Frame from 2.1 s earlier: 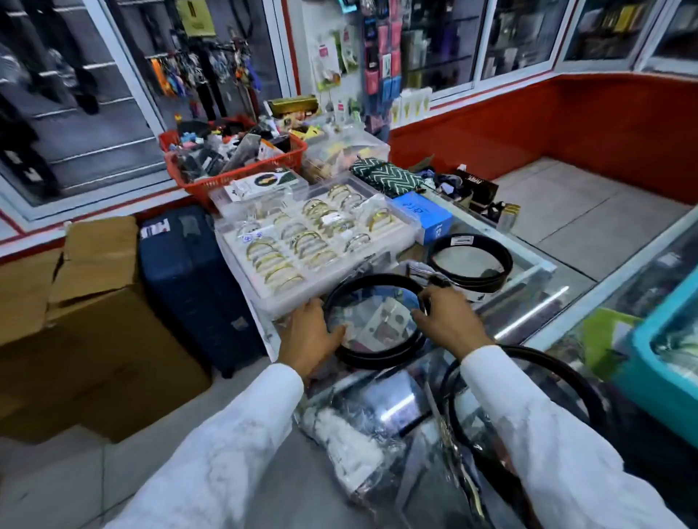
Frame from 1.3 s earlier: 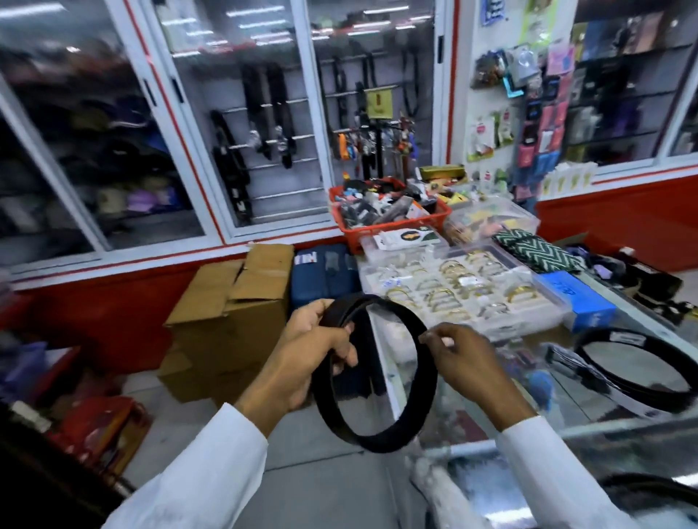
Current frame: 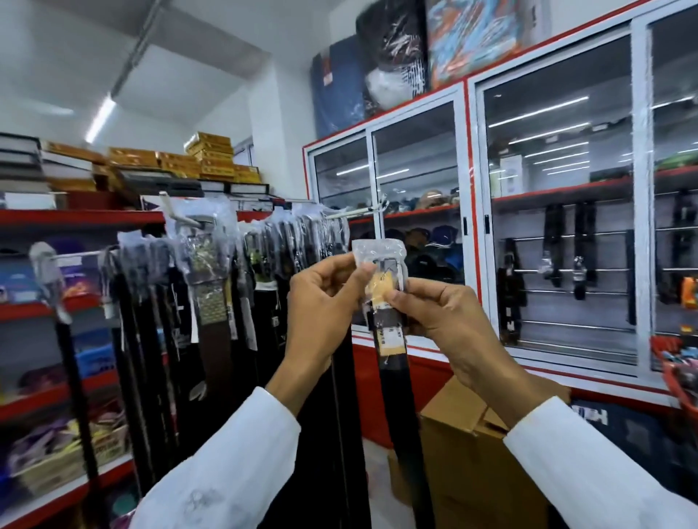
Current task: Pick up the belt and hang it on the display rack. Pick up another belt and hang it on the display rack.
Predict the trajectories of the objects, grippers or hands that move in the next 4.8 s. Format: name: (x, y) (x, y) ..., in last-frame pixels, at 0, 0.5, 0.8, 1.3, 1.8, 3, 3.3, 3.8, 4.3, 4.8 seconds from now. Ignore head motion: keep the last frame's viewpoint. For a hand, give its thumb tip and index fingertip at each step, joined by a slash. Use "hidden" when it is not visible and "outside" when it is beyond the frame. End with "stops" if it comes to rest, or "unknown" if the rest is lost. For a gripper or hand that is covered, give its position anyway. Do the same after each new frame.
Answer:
black belt with orange label: (397, 382) (414, 332) (414, 323) (374, 334) (361, 338) stops
black belt with white tag: hidden hidden hidden hidden hidden hidden hidden outside (548, 460) (412, 367)
left hand: (370, 265)/(371, 263) (388, 191)/(383, 198) (373, 196)/(373, 201) (333, 212)/(328, 213) (422, 336)/(427, 288) outside outside outside (528, 348)/(529, 345) (405, 237)/(402, 234)
right hand: (391, 296)/(385, 283) (396, 203)/(386, 206) (385, 209)/(377, 214) (339, 220)/(350, 226) (466, 336)/(472, 288) unknown

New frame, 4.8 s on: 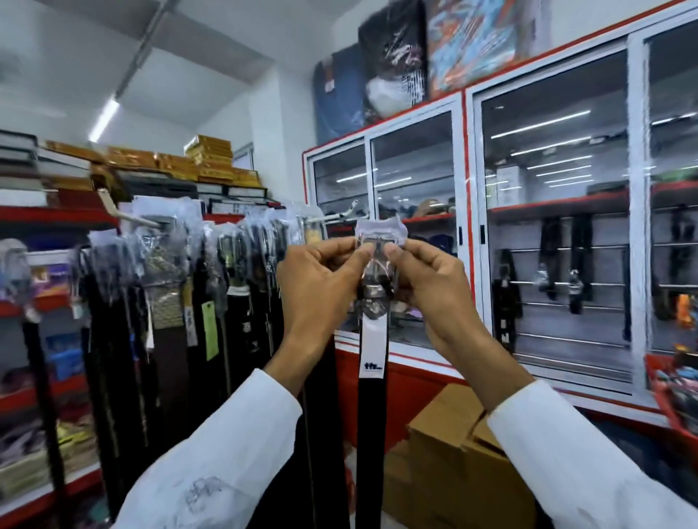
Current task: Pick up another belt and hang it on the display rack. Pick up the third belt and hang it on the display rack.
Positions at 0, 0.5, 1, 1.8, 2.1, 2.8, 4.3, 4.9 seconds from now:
black belt with white tag: (372, 382) (370, 332) (335, 341) (328, 350) stops
dark belt with yellow-and-white tag: hidden hidden hidden hidden hidden hidden (361, 430) (121, 382)
left hand: (369, 245)/(367, 241) (351, 196)/(355, 197) (318, 220)/(307, 211) (549, 527)/(556, 455) outside unknown
right hand: (386, 251)/(381, 249) (362, 209)/(356, 212) (322, 225)/(336, 229) outside/(691, 465) outside unknown

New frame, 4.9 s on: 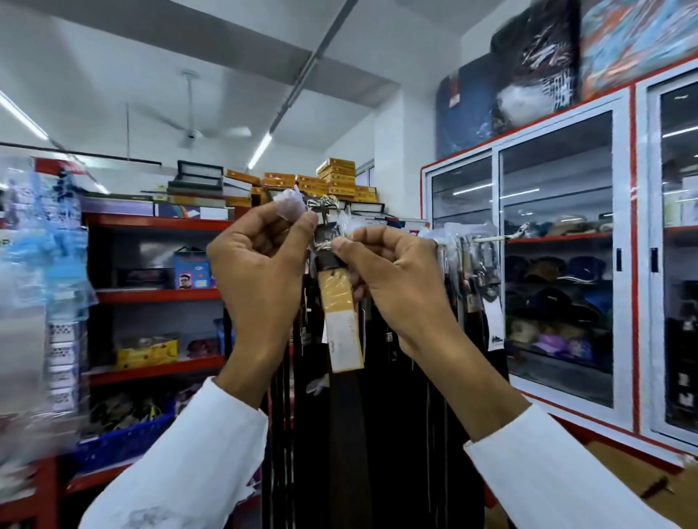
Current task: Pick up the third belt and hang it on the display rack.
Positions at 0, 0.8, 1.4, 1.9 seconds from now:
left hand: (313, 215)/(300, 201) (328, 261)/(318, 256) (346, 275)/(345, 263) (492, 258)/(471, 253)
right hand: (334, 241)/(343, 245) (339, 268)/(349, 250) (386, 288)/(387, 274) (496, 283)/(490, 268)

